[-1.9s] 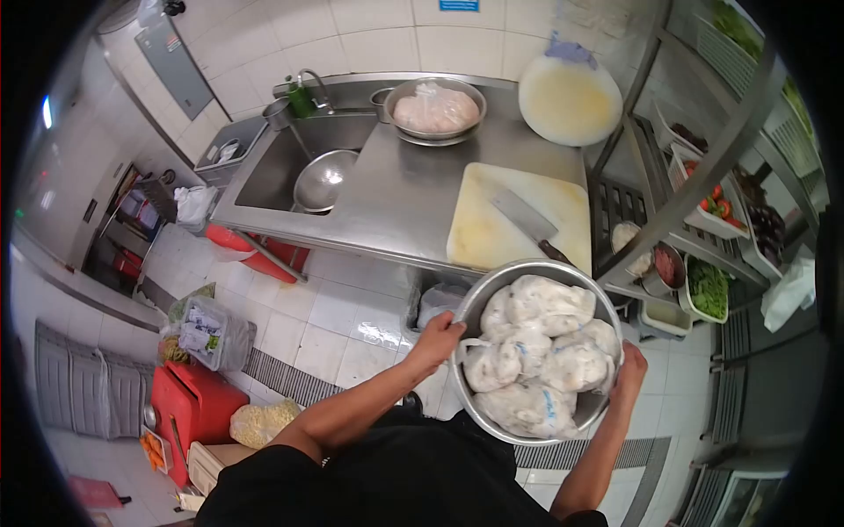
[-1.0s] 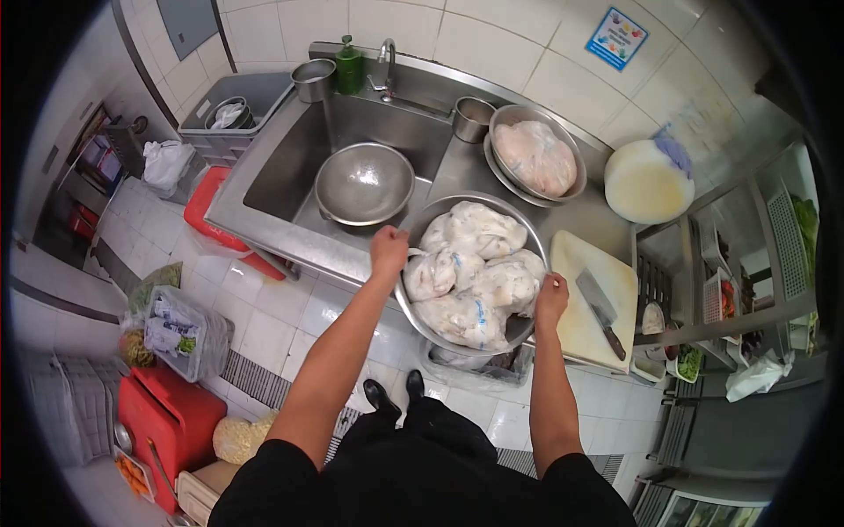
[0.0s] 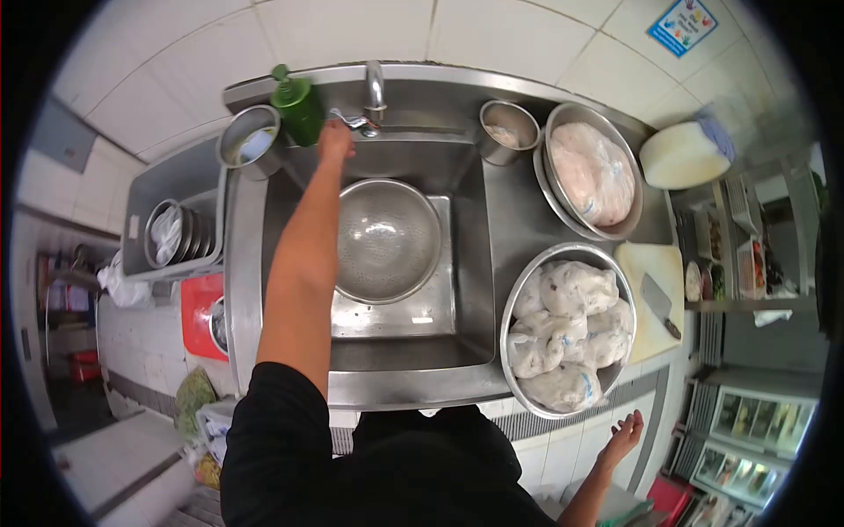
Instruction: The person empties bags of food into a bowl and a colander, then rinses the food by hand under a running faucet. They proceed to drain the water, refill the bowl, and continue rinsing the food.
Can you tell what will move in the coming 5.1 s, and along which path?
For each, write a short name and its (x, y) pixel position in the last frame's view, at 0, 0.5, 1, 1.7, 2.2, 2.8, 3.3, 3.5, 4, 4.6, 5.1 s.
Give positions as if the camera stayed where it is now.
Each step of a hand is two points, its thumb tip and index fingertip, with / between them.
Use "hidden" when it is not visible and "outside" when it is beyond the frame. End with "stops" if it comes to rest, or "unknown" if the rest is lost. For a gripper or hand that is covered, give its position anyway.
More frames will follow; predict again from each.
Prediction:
knotted plastic bag of white food: (578, 289) (578, 289) (565, 284) (573, 288) (569, 283) (561, 239) (461, 207) (430, 218) (400, 219) (403, 213) (420, 206)
left hand: (338, 118)/(346, 127) (342, 113)/(354, 124) (479, 283)/(486, 273) (606, 278)/(598, 281) (598, 293)/(581, 299) (558, 282)/(543, 235) (432, 242)/(428, 209) (400, 245)/(408, 228) (388, 221)/(395, 223) (380, 205)/(402, 210) (400, 217)/(420, 215)
right hand: (632, 417)/(634, 410) (607, 418)/(612, 410) (568, 306)/(592, 267) (600, 306)/(609, 284) (609, 281)/(613, 271) (614, 226)/(614, 222) (472, 176)/(475, 183) (420, 192)/(434, 203) (389, 216)/(410, 194) (381, 201)/(394, 197) (394, 179)/(398, 173)

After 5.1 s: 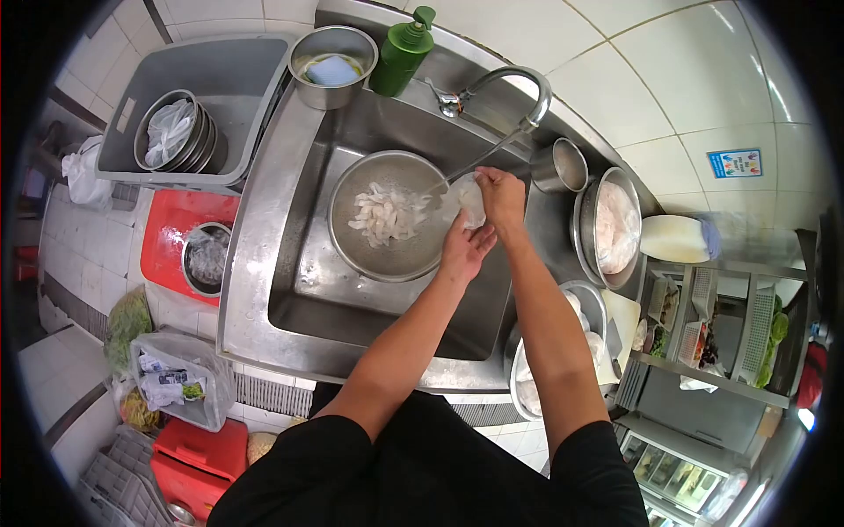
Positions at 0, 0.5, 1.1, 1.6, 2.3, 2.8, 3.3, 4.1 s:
knotted plastic bag of white food: (466, 200) (468, 199) (459, 207) (457, 211) (469, 211) (448, 253) (611, 329) hidden
left hand: (462, 210)/(476, 214) (440, 202)/(453, 194) (424, 207)/(438, 205) (434, 209)/(432, 199) (406, 231)/(395, 224) (439, 251)/(449, 242) (526, 269)/(527, 248) (554, 362)/(562, 337)
right hand: (479, 175)/(480, 170) (489, 170)/(482, 172) (488, 196)/(479, 195) (483, 209)/(486, 193) (489, 204)/(482, 199) (442, 267)/(461, 236) (597, 342)/(614, 331) (600, 405)/(605, 399)

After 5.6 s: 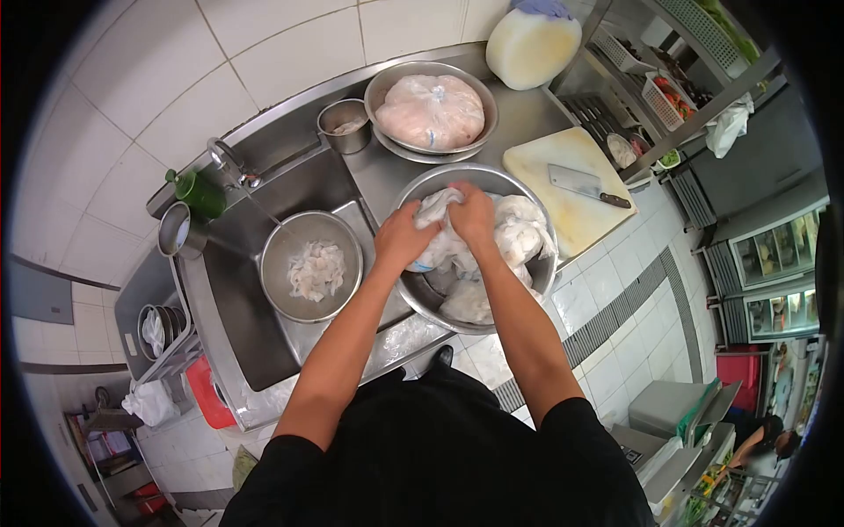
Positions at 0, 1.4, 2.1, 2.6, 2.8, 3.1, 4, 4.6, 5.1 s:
knotted plastic bag of white food: (439, 231) (292, 240) (303, 242) (282, 224) (289, 225) (295, 230) (572, 319) hidden hidden
knotted plastic bag of white food: (518, 237) (518, 237) (518, 237) (518, 237) (518, 237) (518, 237) (518, 237) (486, 205) (445, 213)
left hand: (425, 226)/(416, 208) (285, 245)/(300, 232) (289, 246)/(296, 236) (306, 313)/(316, 312) (288, 286)/(298, 284) (281, 244)/(286, 237) (477, 250)/(474, 234) (482, 215)/(477, 194) (440, 218)/(430, 201)
right hand: (458, 200)/(455, 185) (292, 240)/(307, 236) (295, 248)/(307, 238) (276, 221)/(272, 205) (285, 226)/(279, 213) (286, 236)/(289, 220) (594, 307)/(593, 303) (514, 229)/(528, 200) (459, 220)/(469, 187)

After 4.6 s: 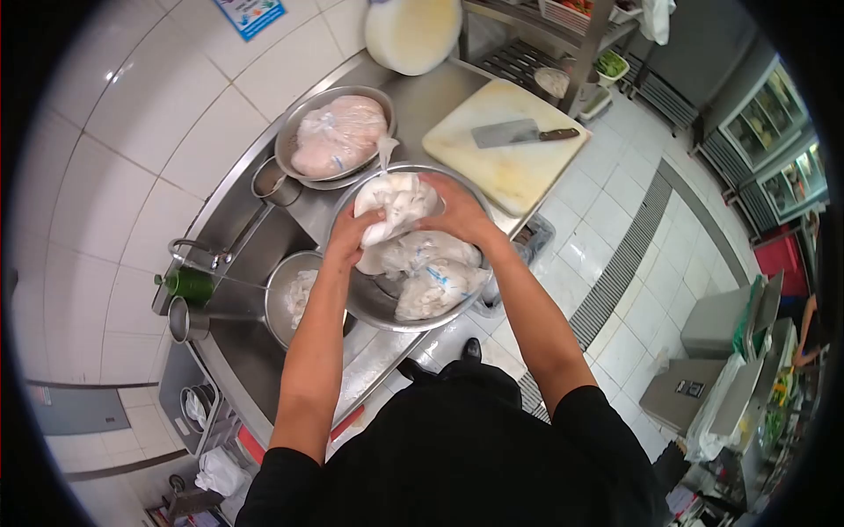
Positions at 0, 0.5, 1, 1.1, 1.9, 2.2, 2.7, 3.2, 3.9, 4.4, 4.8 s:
knotted plastic bag of white food: (394, 203) (373, 224) (383, 230) (384, 234) (275, 286) (268, 283) (259, 277) (247, 273) (270, 285) (499, 211) (516, 261)
left hand: (384, 216)/(380, 198) (363, 233)/(352, 220) (366, 237)/(358, 221) (365, 252)/(364, 235) (260, 288)/(272, 275) (248, 295)/(256, 282) (250, 287)/(263, 278) (242, 277)/(247, 269) (278, 302)/(261, 293) (375, 261)/(372, 242) (422, 255)/(420, 227)
right hand: (419, 216)/(424, 181) (377, 227)/(376, 193) (387, 210)/(379, 193) (396, 200)/(391, 188) (254, 280)/(271, 274) (250, 277)/(253, 269) (237, 270)/(237, 265) (225, 266)/(223, 256) (263, 283)/(262, 269) (510, 220)/(521, 199) (550, 273)/(561, 270)

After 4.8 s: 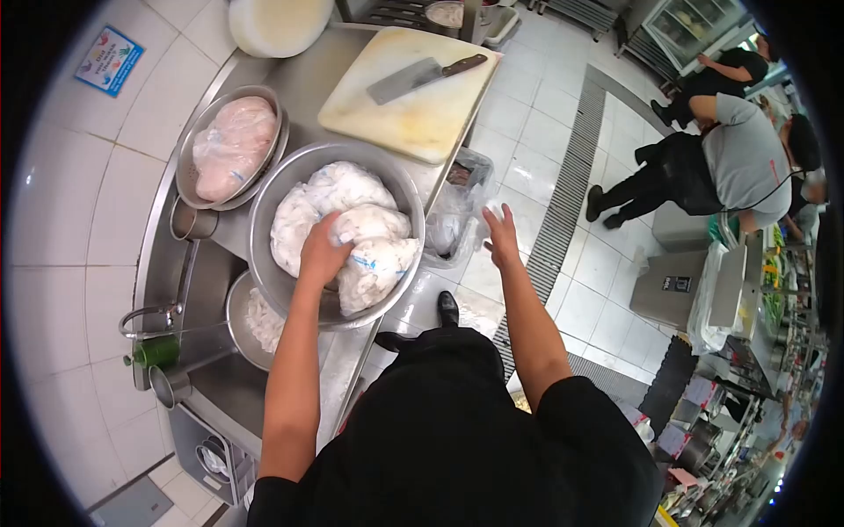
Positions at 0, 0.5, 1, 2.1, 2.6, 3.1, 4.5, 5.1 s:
knotted plastic bag of white food: (368, 225) (309, 217) (285, 219) (283, 224) (305, 219) (228, 266) (220, 325) (220, 323)
left hand: (347, 241)/(336, 212) (288, 209)/(288, 197) (285, 229)/(262, 217) (273, 223)/(248, 228) (288, 255)/(268, 241) (201, 298)/(207, 272) (212, 343)/(211, 326) (214, 332)/(213, 325)
right hand: (492, 213)/(505, 206) (327, 220)/(316, 185) (289, 233)/(287, 190) (281, 207)/(275, 202) (298, 178)/(297, 178) (189, 248)/(193, 241) (198, 326)/(196, 317) (202, 344)/(197, 326)

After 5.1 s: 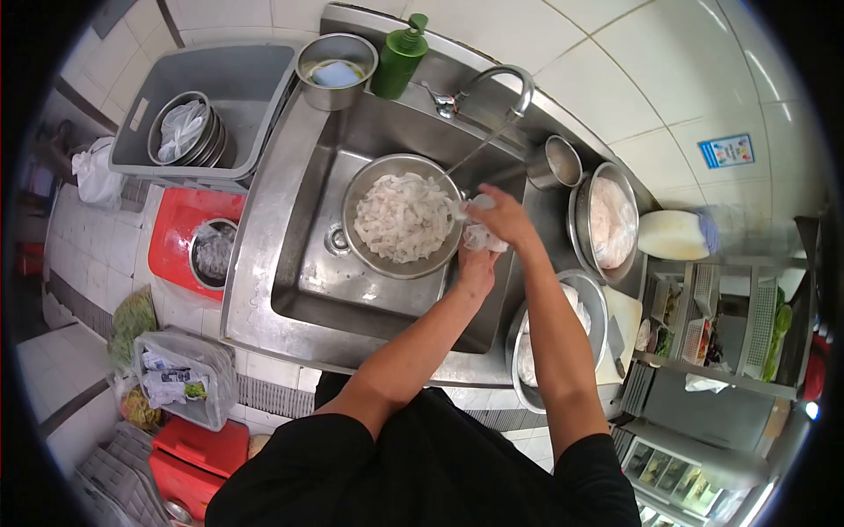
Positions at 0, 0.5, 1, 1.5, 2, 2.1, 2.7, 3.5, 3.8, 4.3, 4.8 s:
knotted plastic bag of white food: (481, 224) (469, 210) (633, 353) (553, 410) hidden hidden hidden hidden hidden hidden hidden
blue-marked plastic bag of white food: (543, 365) (543, 365) (543, 365) (550, 377) (549, 363) (561, 349) (588, 319) (582, 308) (592, 301) (483, 230) (441, 205)
left hand: (487, 229)/(482, 216) (450, 240)/(440, 222) (565, 292)/(568, 285) (536, 379)/(555, 356) (546, 355)/(553, 344) (563, 334)/(562, 320) (597, 310)/(599, 298) (588, 323)/(588, 292) (586, 296)/(585, 274) (456, 222)/(467, 223) (432, 200)/(448, 214)
right hand: (473, 207)/(481, 190) (484, 203)/(486, 193) (632, 364)/(638, 359) (562, 416)/(565, 416) (555, 380)/(564, 359) (568, 365)/(582, 348) (603, 307)/(607, 297) (596, 289)/(594, 286) (607, 311)/(602, 292) (498, 217)/(501, 231) (448, 195)/(453, 204)

